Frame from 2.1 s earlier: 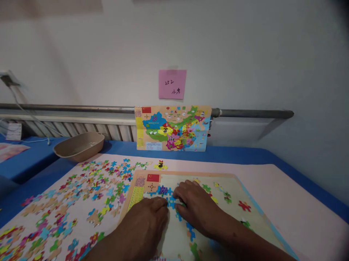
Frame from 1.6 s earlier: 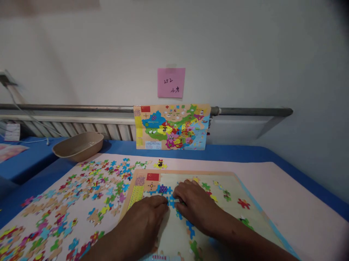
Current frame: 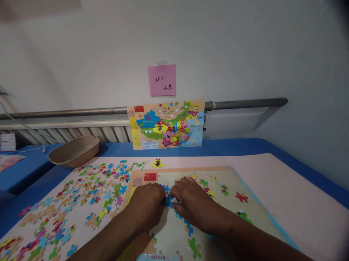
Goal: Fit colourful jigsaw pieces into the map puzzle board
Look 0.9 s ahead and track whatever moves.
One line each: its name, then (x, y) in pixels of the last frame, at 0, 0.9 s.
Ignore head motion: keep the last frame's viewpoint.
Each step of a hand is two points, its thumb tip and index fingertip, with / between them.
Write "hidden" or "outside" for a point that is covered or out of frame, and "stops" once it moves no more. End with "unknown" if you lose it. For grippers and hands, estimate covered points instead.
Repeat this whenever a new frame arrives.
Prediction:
left hand: (158, 202)/(160, 205) (161, 208)/(162, 212)

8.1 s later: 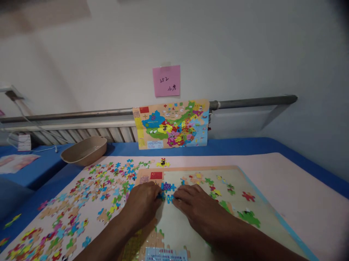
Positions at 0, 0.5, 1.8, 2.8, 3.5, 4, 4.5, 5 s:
blue jigsaw piece with green patch: (161, 195) (163, 196) (162, 196) (165, 203) (167, 207) (168, 207) (172, 205) (178, 207)
left hand: (156, 199)/(157, 201) (158, 198)/(159, 200) (157, 198)/(157, 201) (161, 207)/(162, 211) (166, 212)/(162, 212) (165, 212)/(163, 211) (168, 208)/(168, 210) (170, 209)/(174, 213)
right hand: (186, 207)/(172, 206) (184, 208)/(173, 207) (183, 207)/(174, 206) (182, 208)/(174, 208) (184, 209)/(175, 209) (184, 209)/(175, 208) (182, 207)/(181, 212) (185, 202)/(185, 206)

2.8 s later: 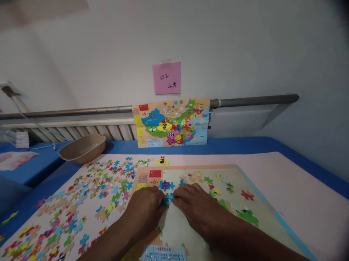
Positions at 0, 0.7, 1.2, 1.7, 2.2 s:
blue jigsaw piece with green patch: (164, 202) (165, 205) (167, 205) (171, 203) (176, 205)
left hand: (160, 205)/(161, 209) (165, 210)/(161, 210) (164, 210)/(161, 210) (166, 207)/(166, 208) (168, 207)/(173, 211)
right hand: (181, 206)/(173, 206) (182, 207)/(174, 207) (183, 208)/(173, 206) (181, 205)/(180, 210) (184, 201)/(184, 204)

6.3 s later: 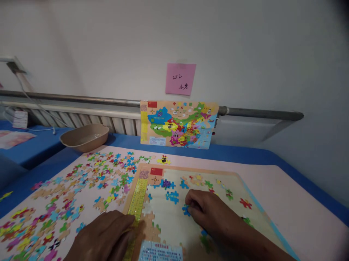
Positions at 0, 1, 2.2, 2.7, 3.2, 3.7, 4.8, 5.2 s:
blue jigsaw piece with green patch: (187, 210) (165, 234) (155, 219) (156, 191) (159, 194) stops
left hand: (129, 232)/(134, 221) (150, 238)/(155, 247) (146, 213)/(152, 215) (147, 188)/(147, 196) (151, 190)/(151, 198) (153, 191)/(154, 198) stops
right hand: (195, 210)/(192, 212) (172, 237)/(169, 228) (179, 204)/(180, 209) (178, 203)/(178, 197) stops

